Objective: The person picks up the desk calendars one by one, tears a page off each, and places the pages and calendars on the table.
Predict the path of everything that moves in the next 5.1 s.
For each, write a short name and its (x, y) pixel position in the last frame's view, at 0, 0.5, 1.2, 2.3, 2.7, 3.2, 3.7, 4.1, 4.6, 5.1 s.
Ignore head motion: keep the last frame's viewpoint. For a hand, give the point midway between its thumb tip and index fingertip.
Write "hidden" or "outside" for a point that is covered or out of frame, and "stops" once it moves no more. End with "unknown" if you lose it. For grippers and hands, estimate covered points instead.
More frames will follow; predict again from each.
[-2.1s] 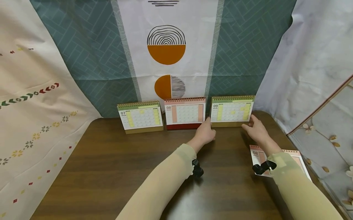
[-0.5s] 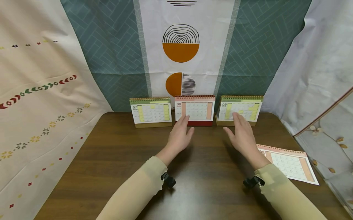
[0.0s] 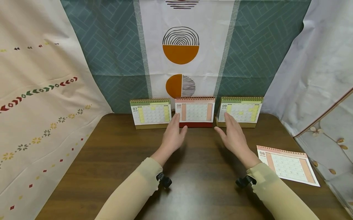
desk calendar with red base: (195, 112) (195, 112) (195, 112) (195, 114) (195, 116) (194, 119) (194, 123) (194, 126) stops
pink August calendar page: (195, 110) (195, 110) (195, 110) (195, 112) (195, 114) (194, 117) (194, 121) stops
left hand: (181, 120) (177, 119) (177, 118) (177, 120) (176, 122) (174, 126) (174, 130) (174, 133) stops
right hand: (219, 120) (215, 120) (212, 120) (208, 122) (208, 124) (210, 127) (212, 130) stops

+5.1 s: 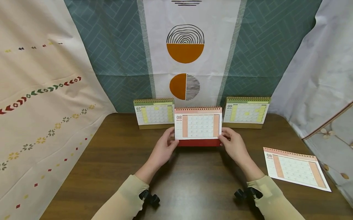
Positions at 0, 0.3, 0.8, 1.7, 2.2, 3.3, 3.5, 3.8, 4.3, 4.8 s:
desk calendar with red base: (198, 126) (197, 127) (196, 124) (193, 121) stops
pink August calendar page: (198, 123) (197, 124) (196, 121) (193, 117) stops
right hand: (217, 133) (216, 133) (217, 127) (215, 127) (215, 127) (214, 126) (214, 126) stops

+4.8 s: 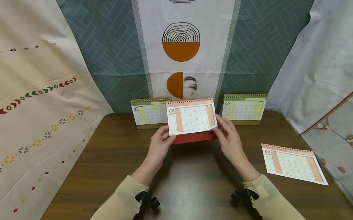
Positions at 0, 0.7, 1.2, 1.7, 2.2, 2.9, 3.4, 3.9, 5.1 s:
desk calendar with red base: (192, 120) (193, 122) (196, 126) (197, 127) (197, 129) stops
pink August calendar page: (192, 117) (193, 119) (196, 121) (197, 120) (196, 118) (198, 116) (198, 117) (195, 112) (182, 103)
left hand: (173, 132) (174, 132) (177, 134) (178, 136) stops
right hand: (213, 122) (214, 123) (217, 127) (220, 125) (221, 125) (221, 125) (219, 121) (214, 115) (180, 98)

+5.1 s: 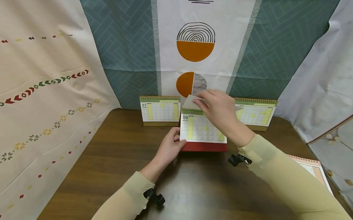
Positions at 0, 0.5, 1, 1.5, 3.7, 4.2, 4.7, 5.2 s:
desk calendar with red base: (204, 130) (205, 131) (206, 134) (208, 136) (201, 131) stops
pink August calendar page: (194, 103) (195, 102) (206, 105) (218, 105) (290, 93) (299, 115) (299, 128) (279, 146)
right hand: (193, 99) (193, 98) (201, 90) (211, 82) (311, 75) (306, 92) (294, 114) (281, 142)

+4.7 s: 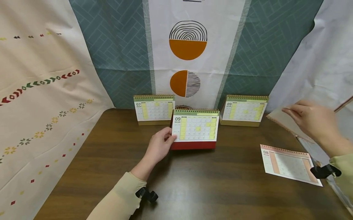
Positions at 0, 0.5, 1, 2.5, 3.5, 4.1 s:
pink August calendar page: (289, 123) (271, 141) (279, 151) (286, 162) stops
right hand: (284, 110) (272, 137) (264, 153) (224, 136) (215, 137) (217, 139)

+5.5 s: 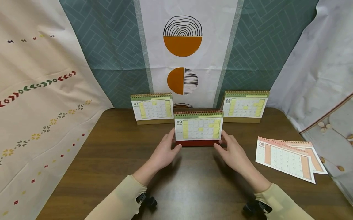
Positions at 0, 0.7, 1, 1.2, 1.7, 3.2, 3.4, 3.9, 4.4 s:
desk calendar with red base: (199, 129) (198, 128) (198, 125) (199, 121) (198, 116) (199, 108) stops
left hand: (176, 136) (175, 138) (177, 134) (177, 130) (178, 124) (181, 115) (181, 115) (180, 115) (176, 116)
right hand: (216, 137) (216, 138) (214, 134) (214, 131) (215, 124) (213, 117) (213, 117) (214, 118) (208, 118)

